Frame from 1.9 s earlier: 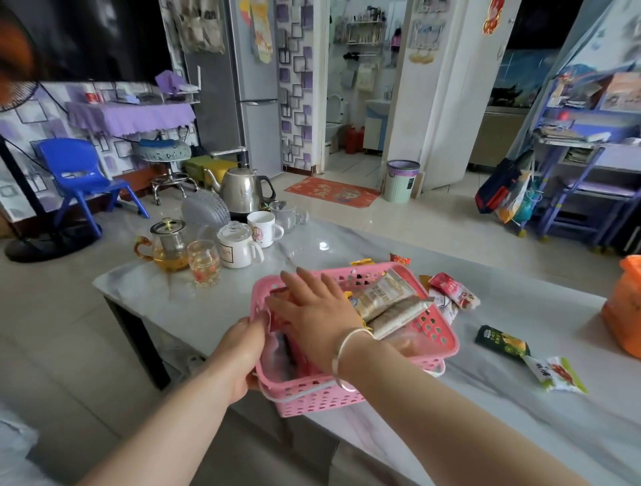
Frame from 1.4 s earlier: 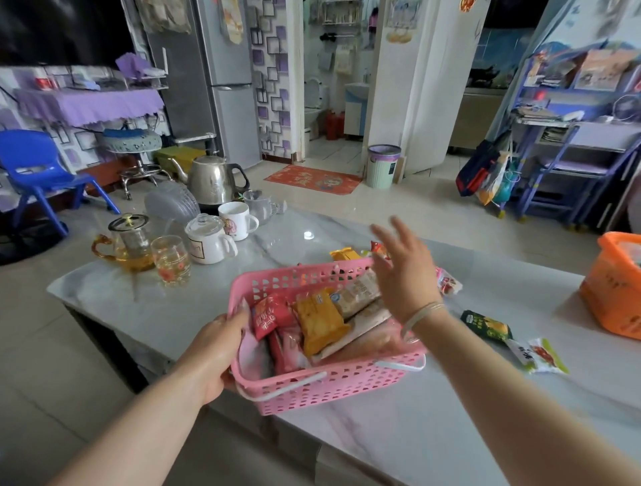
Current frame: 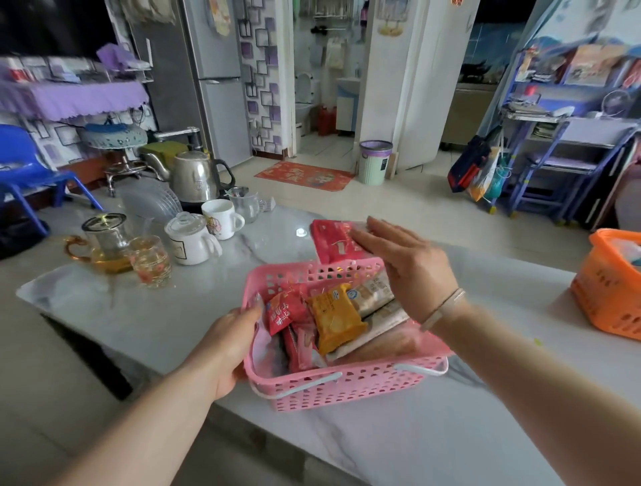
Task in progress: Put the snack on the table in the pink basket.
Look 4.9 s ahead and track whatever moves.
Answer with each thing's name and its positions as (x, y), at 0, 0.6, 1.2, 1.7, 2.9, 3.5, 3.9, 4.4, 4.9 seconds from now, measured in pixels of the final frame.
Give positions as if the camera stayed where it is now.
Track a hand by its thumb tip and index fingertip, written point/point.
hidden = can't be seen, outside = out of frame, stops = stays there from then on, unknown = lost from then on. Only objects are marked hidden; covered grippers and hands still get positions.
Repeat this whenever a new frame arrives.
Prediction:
pink plastic basket: (343, 336) (332, 345) (313, 318) (310, 317) (335, 344) (370, 335) (368, 333) (371, 343) (376, 347)
small red snack packet: (284, 311) (270, 323) (255, 303) (250, 302) (266, 321) (306, 310) (307, 311) (306, 318) (306, 322)
red and clear snack packet: (339, 241) (305, 296) (292, 275) (288, 273) (311, 295) (355, 287) (355, 286) (356, 293) (358, 296)
pink and white snack packet: (411, 283) (411, 283) (411, 283) (409, 268) (278, 398) (395, 333) (395, 325) (402, 343) (411, 357)
dark green and yellow snack packet: (477, 326) (477, 326) (477, 326) (477, 326) (477, 326) (477, 326) (464, 322) (427, 262) (407, 293)
left hand: (262, 297)/(275, 315) (251, 306)/(261, 324) (238, 291)/(248, 304) (232, 293)/(243, 306) (245, 303)/(259, 324) (293, 296)/(302, 314) (295, 297)/(301, 312) (293, 300)/(302, 317) (292, 302)/(303, 318)
right hand: (382, 252)/(355, 227) (333, 284)/(328, 250) (382, 309)/(400, 271) (393, 298)/(401, 280) (333, 393)/(321, 370) (482, 320)/(481, 287) (471, 327)/(461, 305) (435, 270)/(423, 247) (415, 305)/(400, 270)

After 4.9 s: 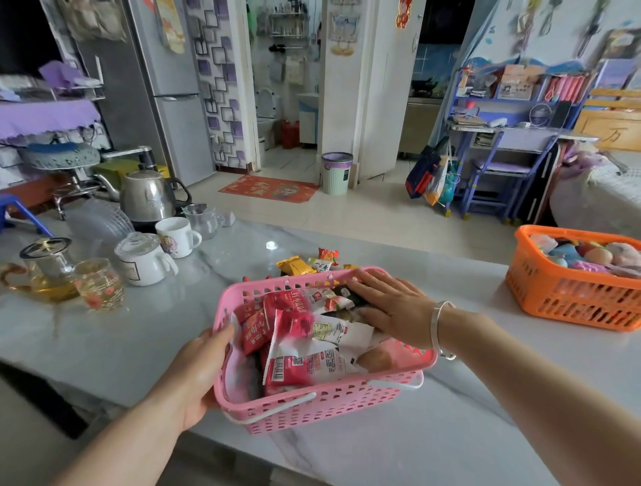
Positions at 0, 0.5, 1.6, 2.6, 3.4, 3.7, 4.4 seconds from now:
pink plastic basket: (322, 349) (326, 348) (322, 350) (266, 356) (195, 332) (200, 330) (216, 337)
small red snack packet: (254, 332) (261, 331) (257, 332) (204, 343) (129, 326) (132, 327) (145, 333)
red and clear snack packet: (297, 302) (301, 303) (298, 302) (246, 307) (171, 292) (175, 293) (190, 296)
pink and white snack packet: (314, 348) (317, 348) (315, 347) (266, 354) (185, 326) (188, 329) (204, 338)
dark green and yellow snack packet: (350, 295) (364, 290) (364, 289) (312, 287) (229, 267) (234, 270) (249, 272)
white and green red-date packet: (463, 343) (463, 343) (448, 310) (305, 312) (251, 285) (253, 289) (272, 292)
yellow snack packet: (348, 273) (348, 273) (348, 273) (348, 273) (348, 273) (323, 286) (309, 235)
left hand: (239, 313)/(253, 327) (249, 313)/(260, 328) (243, 317)/(255, 333) (185, 326)/(200, 348) (111, 314)/(126, 331) (115, 315)/(131, 332) (125, 335)/(137, 339)
right hand: (357, 305)/(344, 274) (453, 328)/(454, 293) (456, 314)/(449, 302) (306, 357)/(309, 292) (327, 297)/(328, 267) (320, 298)/(317, 273) (310, 249)/(304, 230)

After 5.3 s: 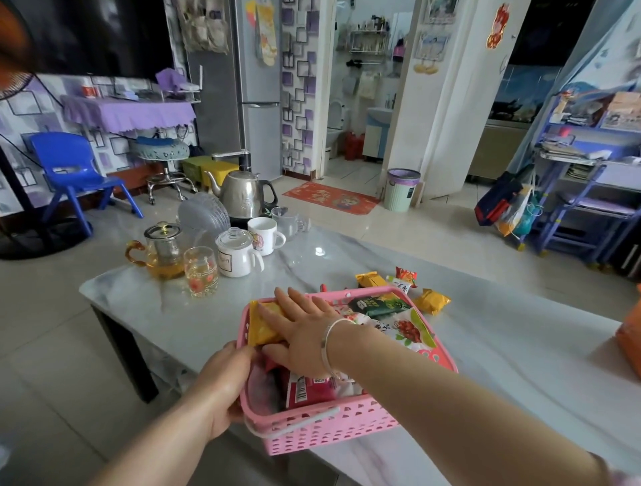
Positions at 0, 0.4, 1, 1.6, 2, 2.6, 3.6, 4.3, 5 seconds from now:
pink plastic basket: (343, 373) (314, 349) (293, 329) (300, 329) (319, 334) (320, 355) (274, 272) (287, 278) (308, 311)
small red snack packet: (254, 332) (253, 334) (236, 319) (242, 321) (250, 324) hidden hidden hidden hidden
red and clear snack packet: (302, 301) (306, 302) (283, 289) (288, 291) (303, 291) (307, 300) (262, 233) (271, 241) hidden
pink and white snack packet: (316, 387) (307, 347) (284, 331) (291, 334) (309, 334) (345, 331) (276, 258) (288, 265) (303, 310)
dark green and yellow snack packet: (379, 305) (345, 289) (326, 274) (332, 276) (348, 274) (353, 287) (296, 219) (308, 226) (363, 248)
white and green red-date packet: (406, 332) (374, 312) (344, 296) (351, 299) (373, 298) (378, 321) (315, 235) (327, 243) (349, 259)
yellow snack packet: (264, 323) (256, 304) (237, 292) (243, 294) (253, 292) (244, 297) (219, 235) (231, 242) (245, 261)
yellow snack packet: (371, 280) (371, 280) (371, 280) (375, 281) (360, 236) (230, 356) (228, 262) (239, 270) (254, 299)
slim dark green snack packet: hidden hidden hidden hidden hidden hidden (365, 284) (363, 288) (288, 264)
left hand: (263, 350)/(269, 354) (242, 339)/(245, 340) (222, 327)/(228, 326) (229, 329)/(232, 327) (233, 327)/(244, 329) (215, 311)/(234, 334) (204, 256)/(218, 262) (217, 261)/(227, 268) (223, 282)/(238, 295)
right hand: (265, 343)/(258, 301) (342, 250)/(339, 218) (367, 293)/(372, 268) (381, 287)/(375, 274) (362, 248)/(353, 223) (222, 385)/(217, 319) (353, 306)/(355, 284) (374, 300)/(368, 291) (297, 263)/(273, 243)

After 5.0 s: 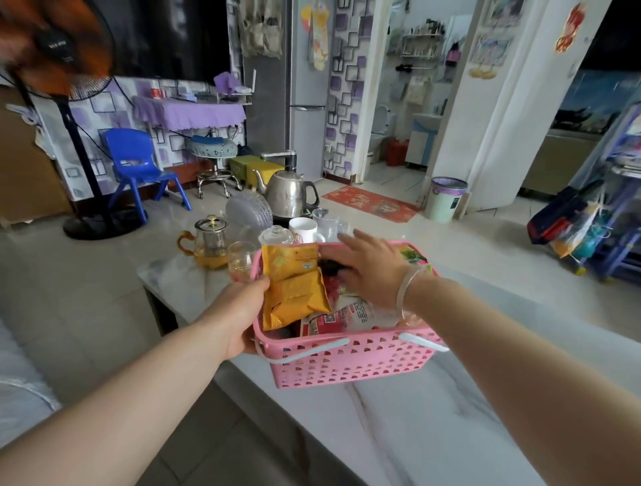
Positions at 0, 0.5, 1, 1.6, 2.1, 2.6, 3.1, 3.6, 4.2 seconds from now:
pink plastic basket: (348, 316) (359, 312) (378, 297) (376, 300) (370, 313) (361, 304) (339, 281) (348, 285) (363, 321)
pink and white snack packet: (343, 314) (357, 304) (376, 289) (376, 292) (377, 301) (358, 288) (342, 267) (350, 271) (362, 304)
dark green and yellow snack packet: (411, 257) (400, 257) (417, 246) (416, 247) (419, 249) (392, 240) (372, 225) (381, 228) hidden
white and green red-date packet: (393, 267) (414, 283) (431, 270) (431, 271) (428, 265) (399, 251) hidden hidden hidden
yellow snack packet: (290, 260) (296, 260) (325, 249) (320, 251) (314, 260) (295, 257) (288, 241) (293, 243) (304, 260)
yellow snack packet: (295, 298) (304, 296) (329, 281) (326, 285) (325, 296) (307, 290) (297, 269) (304, 273) (318, 296)
yellow snack packet: (475, 320) (475, 320) (475, 320) (495, 287) (437, 288) (420, 270) (396, 249) (406, 254) hidden
slim dark green snack packet: (332, 267) (352, 260) (377, 249) (375, 250) (373, 255) (351, 249) (336, 233) (344, 236) (355, 257)
white and green red-date packet: (439, 307) (439, 307) (439, 307) (439, 307) (439, 307) (439, 307) (439, 307) (440, 322) (398, 248)
left hand: (268, 278)/(281, 292) (279, 276)/(291, 289) (311, 266)/(318, 273) (306, 268)/(316, 278) (298, 280)/(311, 289) (285, 278)/(297, 285) (280, 259)/(286, 261) (287, 263)/(295, 268) (290, 281)/(304, 292)
right hand: (341, 266)/(318, 244) (434, 229)/(435, 205) (457, 325)/(471, 300) (484, 286)/(497, 272) (423, 297)/(445, 255) (456, 251)/(467, 229) (420, 309)/(435, 288) (431, 331)/(434, 324) (380, 263)/(379, 219)

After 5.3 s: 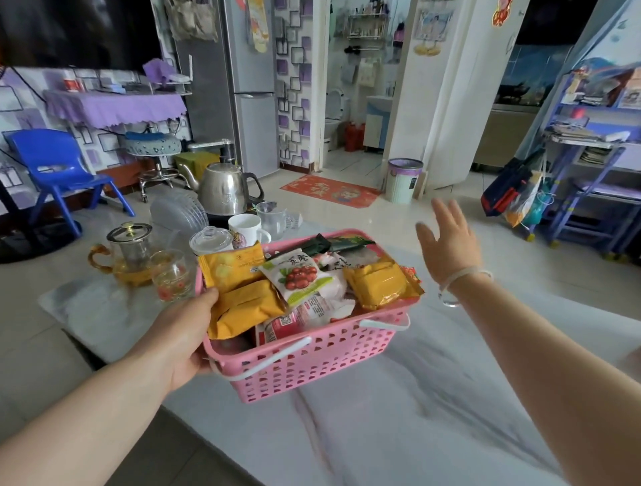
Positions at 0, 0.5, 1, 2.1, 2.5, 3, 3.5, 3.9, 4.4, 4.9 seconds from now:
pink plastic basket: (309, 319) (291, 306) (300, 303) (281, 355) (255, 326) (217, 297) (229, 308) (246, 339) (274, 351) (255, 321)
pink and white snack packet: (306, 314) (290, 303) (296, 301) (285, 347) (261, 315) (224, 286) (236, 297) (257, 326) (306, 302) (274, 287)
dark green and yellow snack packet: (349, 243) (334, 236) (342, 234) hidden hidden hidden hidden hidden hidden hidden
yellow snack packet: (231, 268) (224, 256) (232, 253) (194, 285) (166, 276) (128, 256) (143, 266) (157, 283) (176, 290) (167, 272)
yellow snack packet: (245, 309) (229, 297) (236, 295) (216, 336) (190, 317) (157, 292) (168, 302) (187, 326) (204, 335) (191, 310)
yellow snack packet: (382, 284) (364, 274) (372, 274) (346, 288) (340, 277) (294, 246) (305, 259) (330, 293) (371, 296) (336, 268)
slim dark green snack packet: (312, 246) (301, 238) (307, 236) (295, 258) (262, 243) (220, 223) (231, 234) (259, 249) (279, 255) (262, 238)
white and green red-date packet: (296, 276) (282, 266) (290, 264) (275, 298) (241, 277) (203, 251) (214, 262) (238, 291) (258, 293) (241, 270)
small red-orange snack packet: (410, 273) (410, 273) hidden (325, 265) (301, 247) (255, 225) (265, 236) (286, 250) (324, 265) (297, 243)
red sausage stick: (344, 322) (344, 322) (344, 322) (344, 322) (344, 322) (344, 322) (343, 304) hidden outside (223, 331)
left hand: (220, 287)/(234, 301) (215, 275)/(213, 287) (221, 270)/(223, 282) (170, 314)/(194, 333) (150, 305)/(169, 316) (120, 285)/(135, 289) (132, 291)/(150, 302) (144, 313)/(168, 329) (158, 320)/(180, 335) (156, 300)/(172, 311)
right hand: (417, 222)/(432, 197) (387, 285)/(398, 261) (402, 287)/(400, 281) (306, 308)/(316, 249) (354, 224)/(366, 193) (347, 334)/(347, 306) (376, 327)/(367, 309) (317, 268)/(284, 252) (263, 382)/(233, 357) (399, 246)/(401, 223)

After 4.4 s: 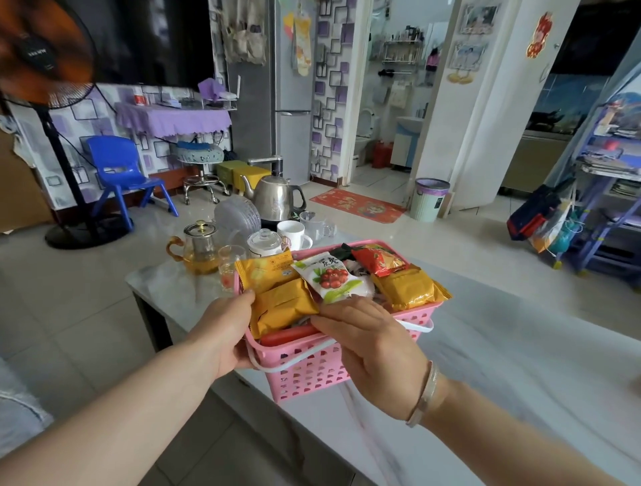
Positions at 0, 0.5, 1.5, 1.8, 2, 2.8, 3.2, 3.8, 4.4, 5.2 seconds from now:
pink plastic basket: (333, 323) (313, 302) (272, 289) (281, 305) (304, 315) (408, 366) (432, 371) (427, 370) (473, 391) outside
pink and white snack packet: (359, 289) (330, 278) (290, 266) (299, 285) (326, 293) hidden hidden (454, 349) (495, 391) outside
yellow snack packet: (265, 271) (253, 259) (215, 252) (223, 264) (243, 269) (342, 302) (372, 313) (374, 313) (419, 321) outside
yellow snack packet: (282, 306) (268, 289) (231, 281) (238, 295) (258, 303) (355, 338) (379, 347) (382, 346) (424, 364) outside
yellow snack packet: (410, 288) (379, 267) (331, 257) (345, 275) (372, 284) (501, 345) (517, 369) (493, 366) (547, 404) outside
slim dark green snack packet: (340, 252) (323, 239) (280, 233) (291, 245) (316, 250) (421, 292) (444, 311) (442, 311) (498, 330) outside
white and green red-date packet: (329, 277) (308, 262) (268, 254) (278, 270) (302, 276) (396, 305) (416, 323) (420, 333) (470, 350) outside
small red-orange snack packet: (379, 260) (353, 244) (307, 236) (320, 251) (348, 259) (462, 309) (480, 330) (479, 329) (536, 359) outside
red sausage stick: (295, 333) (307, 299) (266, 287) (273, 305) (294, 317) (396, 386) (427, 381) (473, 388) (553, 445) outside
red sausage stick: hidden hidden (352, 305) (389, 275) (377, 230) (385, 363) (406, 369) (424, 373) (484, 414) outside
left hand: (252, 291)/(266, 304) (244, 279)/(255, 288) (206, 271)/(217, 279) (212, 282)/(221, 292) (230, 288)/(242, 300) (326, 318)/(338, 338) (360, 321)/(368, 337) (354, 330)/(365, 336) (392, 343)/(395, 335) outside
right hand: (335, 335)/(313, 317) (431, 254)/(433, 236) (370, 320)/(367, 307) (408, 300)/(391, 271) (395, 243)/(388, 229) (391, 376)/(389, 324) (413, 375)/(422, 330) (497, 328)/(487, 331) (566, 366)/(550, 365) outside

